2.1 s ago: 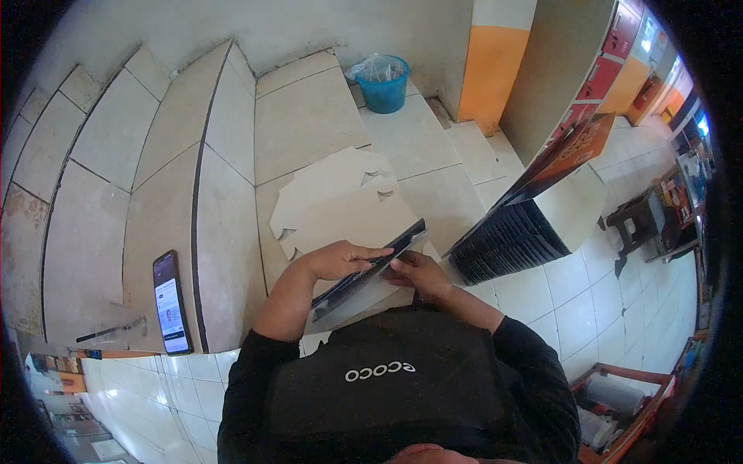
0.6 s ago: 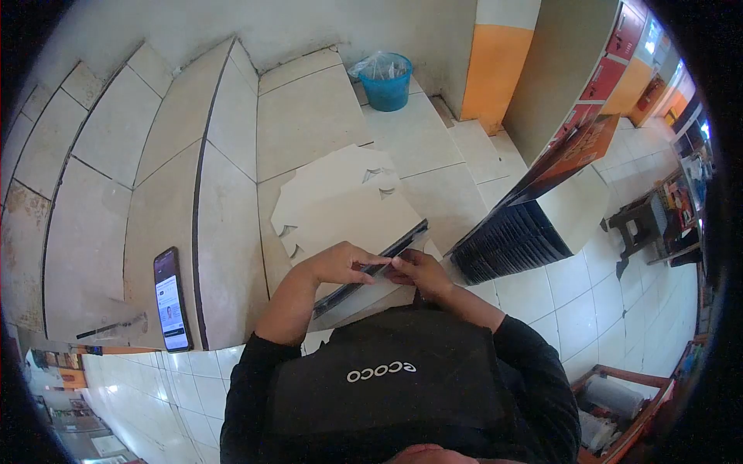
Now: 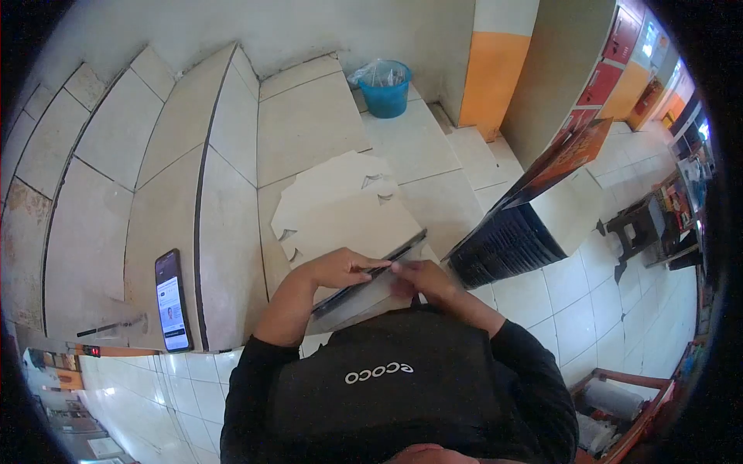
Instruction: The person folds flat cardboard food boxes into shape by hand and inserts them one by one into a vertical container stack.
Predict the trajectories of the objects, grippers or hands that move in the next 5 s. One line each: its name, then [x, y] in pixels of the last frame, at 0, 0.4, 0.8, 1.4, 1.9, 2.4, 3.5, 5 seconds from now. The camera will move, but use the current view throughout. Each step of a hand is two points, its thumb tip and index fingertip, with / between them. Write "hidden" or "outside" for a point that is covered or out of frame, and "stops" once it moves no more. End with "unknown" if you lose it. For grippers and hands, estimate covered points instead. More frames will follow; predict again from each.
bundle of flat cardboard box blanks: [369, 280] [355, 282] [353, 272] [361, 269] [309, 265] [334, 231] [312, 293] [341, 287]
left hand: [368, 281]/[390, 260] [364, 272]/[373, 246] [354, 266]/[361, 249] [347, 260]/[329, 238] [220, 266]/[154, 263] [286, 299]/[236, 247] [313, 291]/[261, 205] [301, 283]/[277, 273]
right hand: [391, 272]/[393, 278] [386, 256]/[375, 239] [373, 251]/[376, 245] [368, 254]/[366, 243] [346, 313]/[332, 296] [362, 225]/[459, 91] [359, 304]/[335, 254] [387, 269]/[399, 251]

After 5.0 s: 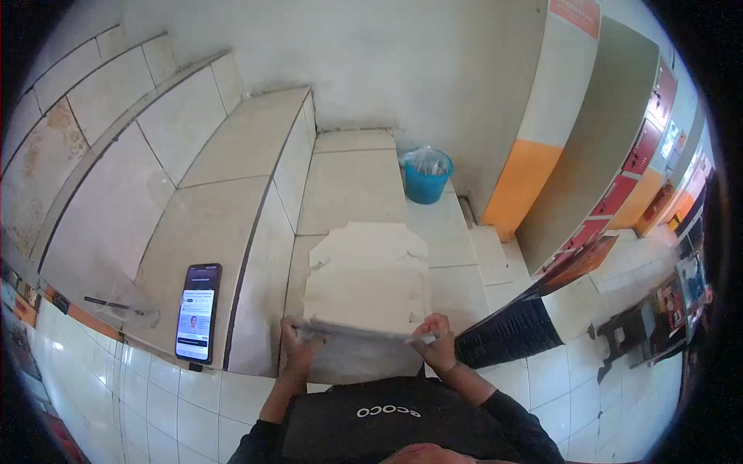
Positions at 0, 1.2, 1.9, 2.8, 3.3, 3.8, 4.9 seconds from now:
bundle of flat cardboard box blanks: [362, 346] [380, 247] [397, 311] [438, 351] [426, 285] [374, 260] [379, 225]
left hand: [324, 333]/[302, 318] [305, 295]/[307, 273] [368, 299]/[366, 281] [367, 311]/[358, 280] [377, 280]/[333, 246] [341, 271]/[329, 254] [342, 279]/[334, 236]
right hand: [409, 339]/[422, 325] [451, 268]/[444, 258] [403, 344]/[409, 280] [428, 331]/[424, 319] [428, 312]/[430, 297] [410, 290]/[459, 247] [430, 286]/[448, 259]

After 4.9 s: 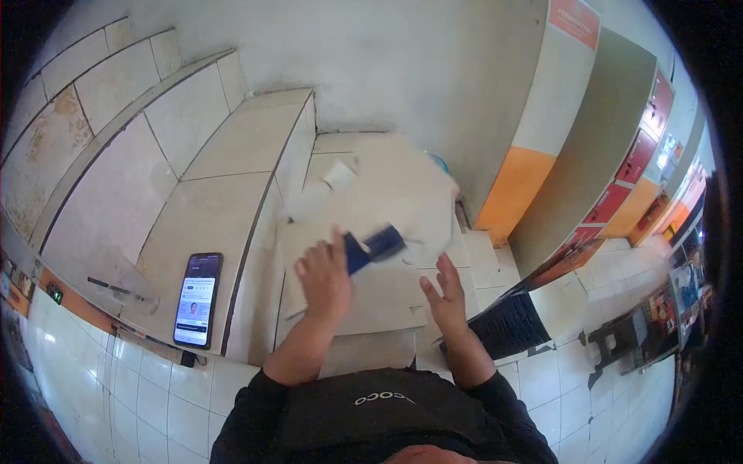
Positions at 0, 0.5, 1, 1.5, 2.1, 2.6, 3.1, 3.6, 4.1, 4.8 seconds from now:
bundle of flat cardboard box blanks: [377, 215] [439, 266] stops
blue and orange cardboard food box: hidden [383, 281] [370, 252] [378, 237] [388, 264] [399, 277] [334, 284] [339, 260] [369, 292] [380, 303]
left hand: [339, 271]/[333, 229] [381, 310]/[376, 305] [340, 243]/[346, 243] [379, 299]/[389, 289] [389, 325]/[412, 313] [413, 331]/[411, 326] [324, 295]/[327, 278] [377, 300]/[378, 293] [376, 330]/[383, 320] [374, 342]/[379, 332]
right hand: [423, 281]/[441, 256] [455, 309]/[457, 299] [406, 322]/[408, 299] [440, 382]/[402, 303] [432, 334]/[399, 310] [402, 336]/[410, 296] [428, 293]/[441, 268] [421, 324]/[410, 309] [406, 303]/[406, 284] [401, 339]/[399, 334]

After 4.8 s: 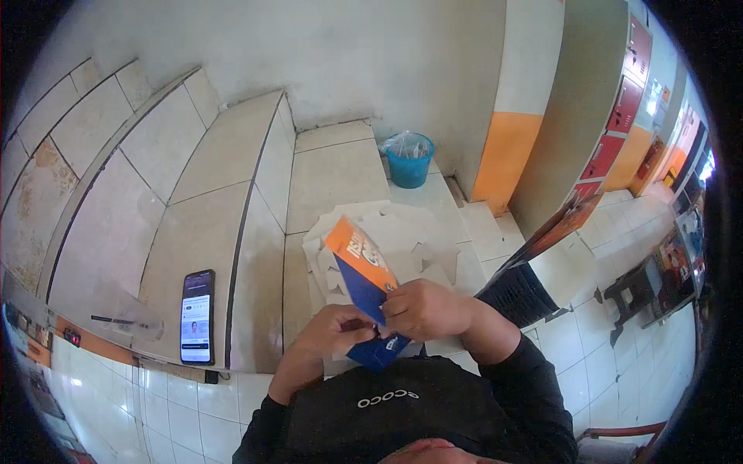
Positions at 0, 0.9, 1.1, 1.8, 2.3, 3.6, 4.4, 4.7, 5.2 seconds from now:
blue and orange cardboard food box: [369, 296] [301, 266] [323, 256] [342, 264] [362, 266] [354, 211] [565, 248] stops
left hand: [371, 336]/[375, 325] [333, 291]/[324, 276] [344, 293]/[342, 282] [360, 279]/[359, 275] [370, 281]/[373, 281] [378, 334]/[385, 330] [529, 290]/[540, 286] [537, 302]/[551, 297] [541, 296]/[546, 292]
right hand: [394, 331]/[391, 326] [389, 304]/[387, 257] [373, 301]/[380, 256] [402, 299]/[390, 289] [397, 302]/[393, 286] [418, 296]/[415, 289] [570, 277]/[579, 275] [562, 287]/[569, 291] [561, 301]/[563, 296]

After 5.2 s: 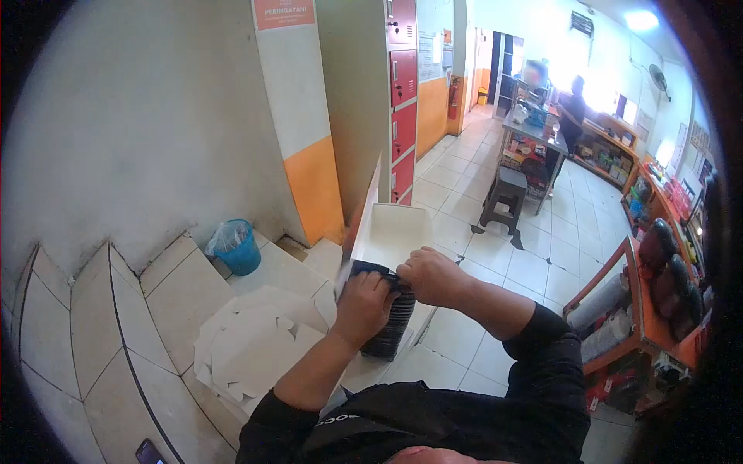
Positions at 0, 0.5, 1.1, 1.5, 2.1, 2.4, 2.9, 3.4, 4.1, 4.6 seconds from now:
blue and orange cardboard food box: hidden hidden hidden [292, 359] [277, 365] [265, 359] [246, 370] [224, 364] [299, 359] [313, 389]
left hand: [388, 294]/[390, 288] [391, 299]/[392, 296] [392, 297]/[396, 290] [319, 385]/[298, 361] [338, 409]/[305, 367] [304, 378]/[293, 368] [273, 389]/[271, 380] [265, 371]/[252, 360] [315, 404]/[314, 394] [312, 405]/[311, 403]
right hand: [411, 283]/[409, 278] [393, 220]/[392, 210] [386, 226]/[386, 203] [405, 273]/[396, 260] [350, 365]/[339, 355] [343, 369]/[333, 361] [295, 382]/[266, 365] [301, 367]/[289, 363] [274, 355]/[271, 348] [306, 403]/[302, 403]

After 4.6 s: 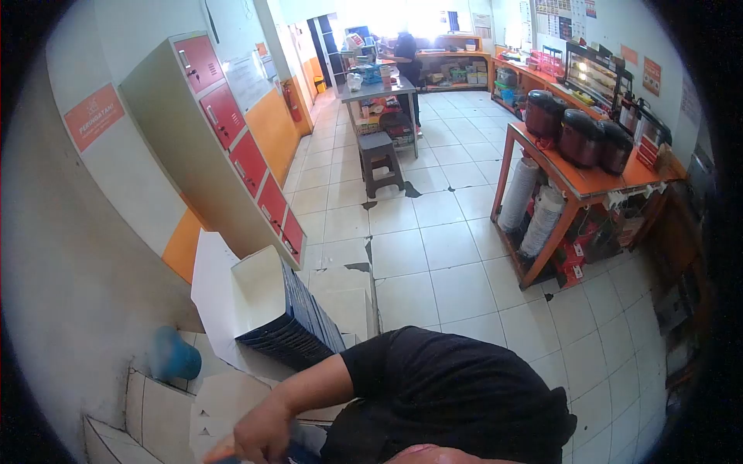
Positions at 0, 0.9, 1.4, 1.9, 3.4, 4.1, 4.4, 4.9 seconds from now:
blue and orange cardboard food box: [273, 450] outside outside outside [248, 453] [114, 225] [212, 257] [236, 295]
left hand: [282, 463]/[284, 460] outside outside outside/[218, 459] outside [293, 397]/[275, 384] [297, 327]/[278, 322] [286, 331]/[279, 323]
right hand: outside [235, 463]/[204, 439] [232, 438]/[224, 434] [262, 450]/[252, 455] outside [151, 292]/[160, 265] [235, 275]/[237, 256] [265, 310]/[266, 297]

